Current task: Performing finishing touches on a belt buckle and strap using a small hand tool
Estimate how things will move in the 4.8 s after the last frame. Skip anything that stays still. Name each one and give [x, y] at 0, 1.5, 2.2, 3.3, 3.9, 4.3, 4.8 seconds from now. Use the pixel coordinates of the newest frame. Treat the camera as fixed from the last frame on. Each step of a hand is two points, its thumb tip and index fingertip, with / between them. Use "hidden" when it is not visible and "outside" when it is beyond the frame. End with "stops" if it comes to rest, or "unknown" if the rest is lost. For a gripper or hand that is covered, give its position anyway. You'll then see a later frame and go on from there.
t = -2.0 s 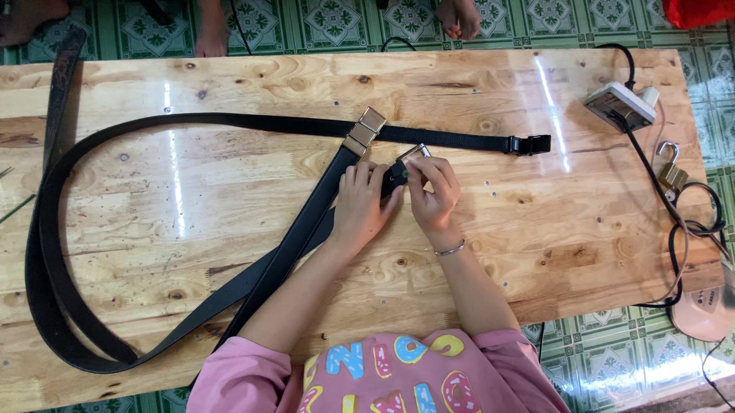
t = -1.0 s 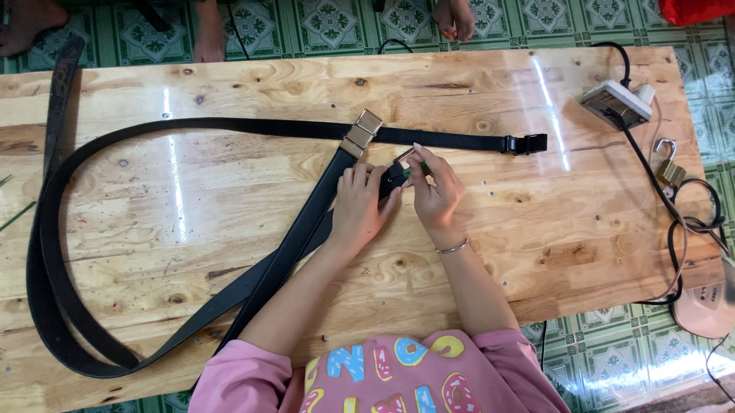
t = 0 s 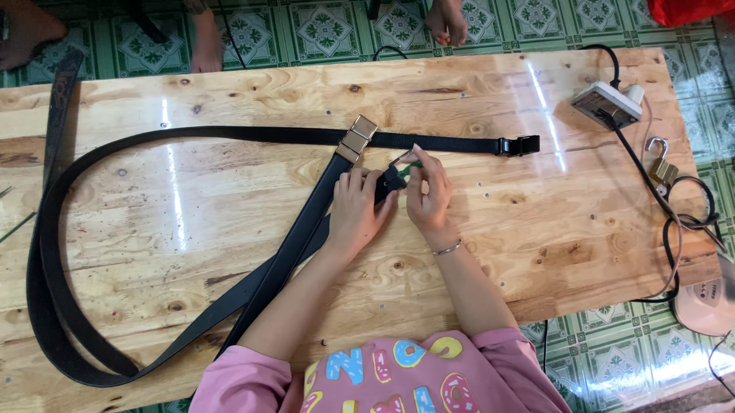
right hand: [417, 166]/[418, 145] [402, 174]/[405, 166] [410, 167]/[409, 154] [409, 175]/[404, 157] stops

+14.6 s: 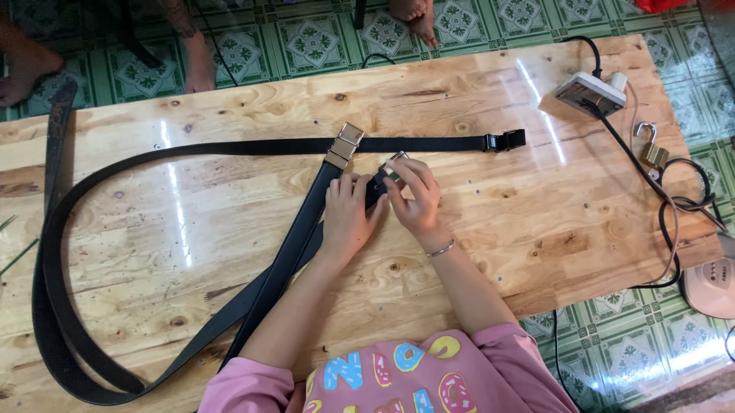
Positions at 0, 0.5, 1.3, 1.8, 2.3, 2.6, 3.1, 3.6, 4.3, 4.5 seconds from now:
right hand: [386, 175]/[388, 163] [393, 172]/[388, 153] [393, 173]/[388, 159] [384, 175]/[387, 167] [385, 177]/[386, 167] [388, 174]/[387, 161] [386, 178]/[387, 169] [388, 177]/[388, 167] [401, 182]/[392, 163] [392, 181]/[394, 165]

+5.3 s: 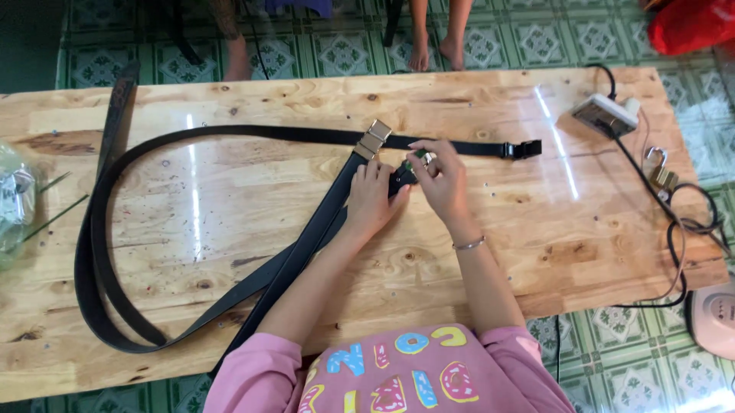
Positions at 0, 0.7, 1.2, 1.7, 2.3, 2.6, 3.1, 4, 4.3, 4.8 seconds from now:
green-handled screwdriver: [415, 159] [418, 163] [415, 161] [554, 168] [532, 171] [532, 152] [421, 98] [428, 180] [470, 170] [418, 204]
black belt with black buckle: [214, 130] [214, 130] [214, 130] [214, 130] [232, 133] [232, 131] [206, 124] [221, 121] [218, 120] [214, 129]
left hand: [407, 189]/[392, 174] [405, 187]/[394, 171] [404, 183]/[395, 170] [408, 181]/[397, 164] [388, 168]/[370, 137] [388, 171]/[372, 143] [389, 172]/[382, 151] [384, 170]/[389, 161] stops
right hand: [413, 155]/[415, 144] [411, 171]/[420, 149] [407, 165]/[413, 145] [545, 144]/[548, 150] [533, 154]/[530, 160] [537, 129]/[532, 135] [411, 84]/[402, 92] [417, 175]/[413, 172] [495, 162]/[470, 165] [416, 214]/[408, 199]

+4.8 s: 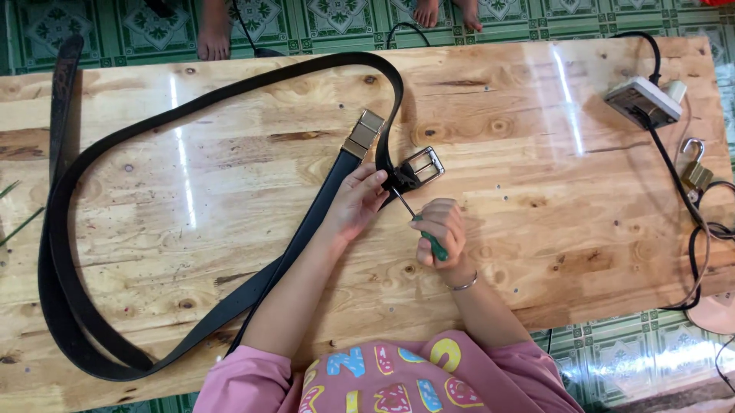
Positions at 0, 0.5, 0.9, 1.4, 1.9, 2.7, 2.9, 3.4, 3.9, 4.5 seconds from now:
green-handled screwdriver: [423, 229] [414, 227] [409, 192] [413, 200] [418, 200] [418, 201] [417, 200] [417, 209] [416, 211] [447, 201]
right hand: [420, 242]/[412, 222] [407, 238]/[401, 223] [414, 195]/[404, 177] [403, 195]/[404, 188] [409, 191]/[410, 185] [411, 194]/[417, 184] [414, 195]/[420, 186] [407, 220]/[406, 206] [409, 235]/[395, 216] [439, 200]/[439, 197]

